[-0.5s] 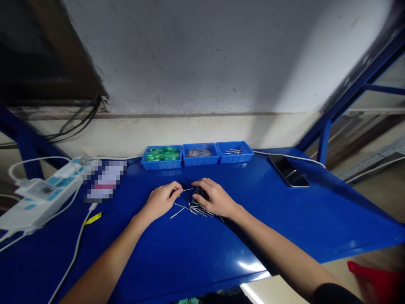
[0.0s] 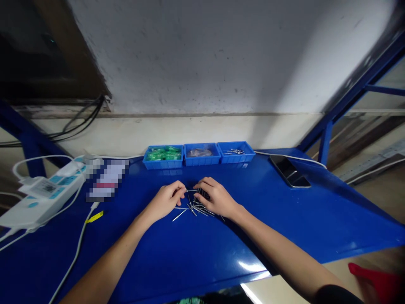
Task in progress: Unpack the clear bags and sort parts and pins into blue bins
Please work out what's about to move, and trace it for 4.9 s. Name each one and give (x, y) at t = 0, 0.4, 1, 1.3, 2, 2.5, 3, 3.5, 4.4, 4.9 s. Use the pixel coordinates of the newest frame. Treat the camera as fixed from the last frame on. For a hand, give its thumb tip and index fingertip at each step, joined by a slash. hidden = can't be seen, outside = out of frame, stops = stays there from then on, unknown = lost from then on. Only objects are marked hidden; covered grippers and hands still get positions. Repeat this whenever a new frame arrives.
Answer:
thin metal pin: (190, 191) (192, 191) (193, 190) (191, 190) (194, 188) (195, 187) (217, 174) hidden hidden hidden
thin metal pin: hidden hidden hidden hidden hidden hidden hidden (181, 209) (194, 194) (195, 191)
left hand: (185, 189)/(185, 194) (186, 187)/(184, 196) (188, 189)/(187, 191) (184, 187)/(185, 194) (186, 190)/(187, 188) (189, 190)/(190, 189) (189, 196)/(190, 203) (181, 202)/(178, 202) (187, 192)/(189, 194) (188, 190)/(188, 194)
right hand: (197, 195)/(194, 190) (198, 194)/(195, 193) (198, 192)/(197, 192) (197, 194)/(195, 192) (202, 189)/(201, 190) (204, 187)/(204, 190) (225, 180)/(221, 182) (237, 169)/(238, 170) (199, 196)/(198, 197) (198, 197)/(200, 195)

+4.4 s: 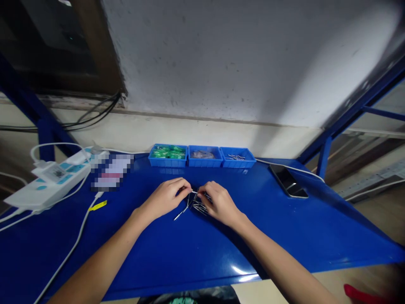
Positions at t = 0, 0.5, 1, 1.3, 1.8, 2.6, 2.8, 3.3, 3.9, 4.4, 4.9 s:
thin metal pin: (195, 193) (196, 190) (198, 190) (197, 189) (196, 191) (198, 191) (199, 191) (263, 147) hidden hidden hidden
thin metal pin: (180, 214) (180, 214) (180, 214) (180, 214) (180, 214) (180, 214) (180, 214) (180, 214) (189, 195) (194, 195) (201, 185)
left hand: (189, 189)/(191, 191) (190, 188)/(190, 192) (193, 190)/(193, 192) (194, 192)/(194, 189) (194, 192)/(194, 193) (193, 191)/(193, 194) (193, 190)/(192, 196) (175, 214)/(173, 209) (181, 195)/(182, 198) (188, 196)/(190, 198) (182, 197)/(188, 199)
right hand: (200, 195)/(199, 196) (200, 195)/(201, 194) (201, 194)/(202, 195) (204, 192)/(203, 196) (204, 193)/(201, 194) (204, 195)/(202, 191) (204, 194)/(201, 192) (266, 153)/(261, 155) (207, 186)/(205, 179) (198, 196)/(198, 196) (207, 186)/(206, 188)

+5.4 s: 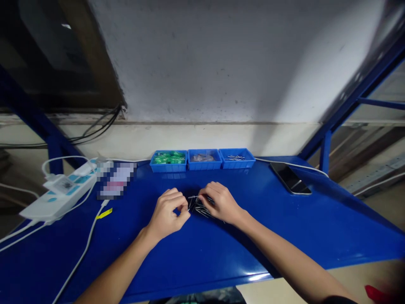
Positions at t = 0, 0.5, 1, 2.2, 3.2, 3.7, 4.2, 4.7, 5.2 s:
thin metal pin: hidden hidden hidden hidden hidden hidden (192, 210) (191, 199) (194, 197)
left hand: (185, 204)/(182, 214) (189, 199)/(193, 198) (188, 199)/(192, 200) (188, 197)/(190, 199) (190, 198)/(190, 199) (186, 193)/(187, 203) (187, 214)/(183, 215) (184, 195)/(183, 201) (187, 196)/(187, 199)
right hand: (201, 197)/(200, 198) (202, 196)/(201, 197) (201, 196)/(201, 198) (199, 201)/(198, 201) (201, 197)/(200, 199) (200, 196)/(201, 197) (244, 160)/(250, 156) (196, 202)/(195, 199) (198, 201)/(198, 199)

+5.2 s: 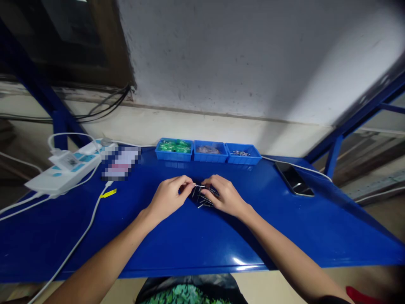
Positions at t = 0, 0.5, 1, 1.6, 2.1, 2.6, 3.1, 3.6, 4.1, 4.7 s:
thin metal pin: (199, 186) (201, 185) (202, 186) (203, 184) (262, 157) hidden hidden hidden hidden hidden
thin metal pin: hidden hidden hidden hidden (195, 191) (194, 185) (199, 187) stops
left hand: (192, 185)/(192, 188) (195, 186)/(196, 186) (196, 188)/(196, 187) (195, 187)/(196, 188) (196, 195)/(191, 189) (188, 186)/(188, 189) (195, 188)/(197, 186) stops
right hand: (204, 191)/(203, 189) (207, 187)/(206, 190) (206, 188)/(205, 189) (206, 189)/(204, 186) (261, 159)/(256, 158) (223, 174)/(223, 167) (204, 190)/(203, 190) (205, 189)/(203, 187) stops

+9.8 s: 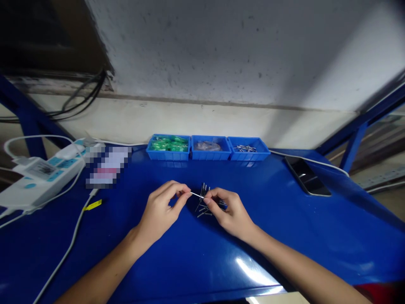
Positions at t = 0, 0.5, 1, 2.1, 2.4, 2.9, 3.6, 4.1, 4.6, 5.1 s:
thin metal pin: (197, 195) (198, 195) (199, 198) (199, 201) (201, 201) (201, 198) (201, 198) (253, 148) hidden hidden
left hand: (187, 193)/(188, 194) (190, 192)/(190, 194) (192, 194)/(192, 197) (192, 197)/(190, 203) (195, 201)/(195, 202) (195, 199)/(194, 202) (194, 198)/(195, 201) (200, 194)/(196, 192) (191, 187)/(196, 187) (190, 181)/(193, 181)
right hand: (206, 200)/(205, 205) (205, 198)/(206, 205) (204, 200)/(205, 208) (206, 205)/(205, 206) (209, 204)/(208, 208) (210, 201)/(208, 204) (209, 199)/(208, 203) (254, 156)/(252, 152) (235, 169)/(233, 170) (204, 193)/(201, 188)

